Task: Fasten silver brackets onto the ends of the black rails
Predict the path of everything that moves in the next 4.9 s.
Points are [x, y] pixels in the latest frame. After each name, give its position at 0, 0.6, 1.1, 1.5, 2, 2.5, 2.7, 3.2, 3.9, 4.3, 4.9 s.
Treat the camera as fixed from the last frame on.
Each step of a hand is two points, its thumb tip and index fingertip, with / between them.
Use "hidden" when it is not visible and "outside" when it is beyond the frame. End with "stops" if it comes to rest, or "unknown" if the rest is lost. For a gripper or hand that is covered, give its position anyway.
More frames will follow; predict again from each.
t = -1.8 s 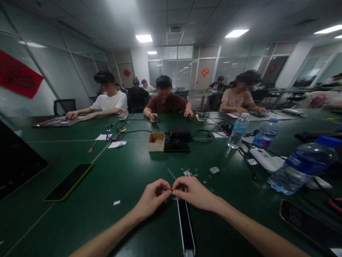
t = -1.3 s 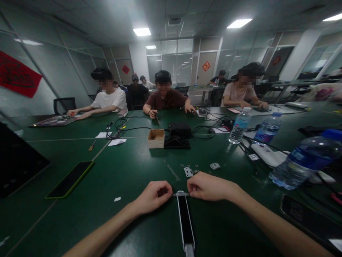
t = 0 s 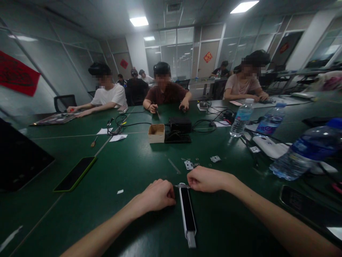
left hand: [172, 203]/[173, 202] [167, 197]/[170, 194] [175, 187]/[174, 186] [176, 188]/[175, 188] [177, 188]/[174, 190] [176, 187]/[175, 188] [176, 187]/[175, 186] [176, 187]/[175, 186] [175, 192]/[178, 192] [173, 187]/[175, 187] [171, 187]/[174, 186]
right hand: [194, 186]/[193, 190] [194, 187]/[194, 190] [195, 187]/[195, 190] [195, 188]/[195, 191] [212, 162]/[210, 163] [216, 177]/[214, 176] [215, 175]/[213, 175] [214, 181]/[214, 179] [180, 190]/[180, 190] [177, 187]/[178, 185] [192, 184]/[192, 181]

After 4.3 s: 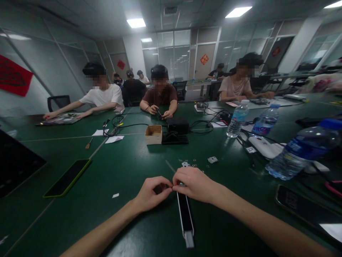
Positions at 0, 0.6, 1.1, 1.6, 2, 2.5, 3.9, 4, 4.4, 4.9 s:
right hand: [174, 189]/[175, 187] [189, 186]/[190, 183] [191, 188]/[193, 191] [191, 188]/[193, 191] [191, 189]/[192, 192] [207, 165]/[205, 166] [169, 182]/[169, 186] [169, 182]/[169, 186] [181, 180]/[182, 184] [191, 188]/[193, 193]

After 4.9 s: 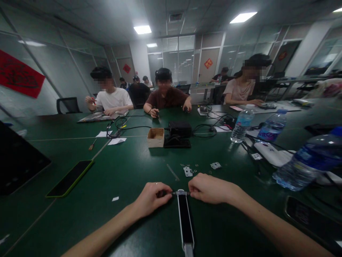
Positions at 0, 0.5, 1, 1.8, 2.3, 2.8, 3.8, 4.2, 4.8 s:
left hand: [170, 196]/[173, 195] [173, 196]/[175, 195] [172, 197]/[174, 196] [170, 197]/[173, 194] [173, 202]/[174, 197] [172, 197]/[171, 196] stops
right hand: [193, 195]/[194, 200] [191, 195]/[194, 200] [202, 165]/[198, 167] [196, 165]/[196, 168] [173, 196]/[172, 201] [173, 193]/[173, 197] [191, 194]/[191, 196] [191, 196]/[191, 197] [192, 199]/[191, 199]

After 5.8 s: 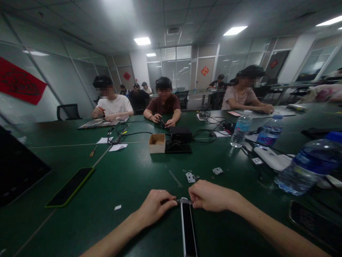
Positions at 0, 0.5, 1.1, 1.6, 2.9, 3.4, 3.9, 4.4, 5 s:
black rail with silver edges: [188, 231] [189, 230] [196, 228] [201, 227] [179, 227] [185, 223] stops
left hand: [176, 203]/[177, 204] [177, 203]/[177, 204] [178, 208]/[177, 211] [181, 214]/[180, 215] [174, 197]/[173, 198] [174, 197]/[174, 201] [174, 201]/[174, 200] [174, 201]/[174, 197] [172, 189]/[172, 191]
right hand: [196, 207]/[196, 206] [196, 207]/[196, 207] [193, 202]/[193, 203] [193, 201]/[192, 203] [190, 208]/[190, 208] [191, 199]/[190, 199] [192, 199]/[192, 197] [193, 174]/[195, 176] [190, 175]/[192, 180]

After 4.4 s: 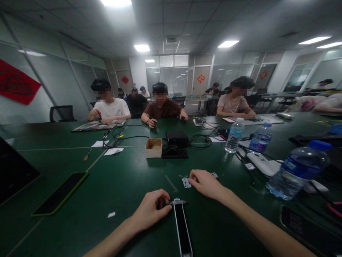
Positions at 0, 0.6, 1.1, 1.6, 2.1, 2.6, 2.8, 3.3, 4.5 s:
silver hinge bracket: [186, 183] [184, 184] [163, 201] [164, 204] [169, 206] hidden hidden hidden hidden
left hand: [171, 207]/[171, 203] [169, 195]/[169, 197] [166, 198]/[164, 199] [166, 197]/[164, 195] [168, 201]/[168, 202] [167, 207]/[170, 207] stops
right hand: [190, 179]/[191, 182] [186, 180]/[189, 186] [178, 193]/[180, 199] [189, 203]/[188, 206] [189, 204]/[189, 206] [222, 179]/[217, 176] [219, 177]/[216, 176] [194, 205]/[188, 202] [190, 206]/[182, 199]

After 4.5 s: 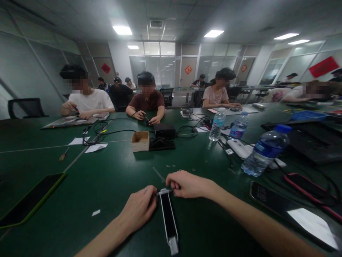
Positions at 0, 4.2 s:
black rail with silver edges: [168, 218] [167, 233]
left hand: [154, 197]/[156, 199] [129, 245]/outside
right hand: [176, 193]/[168, 189] [193, 166]/[189, 165]

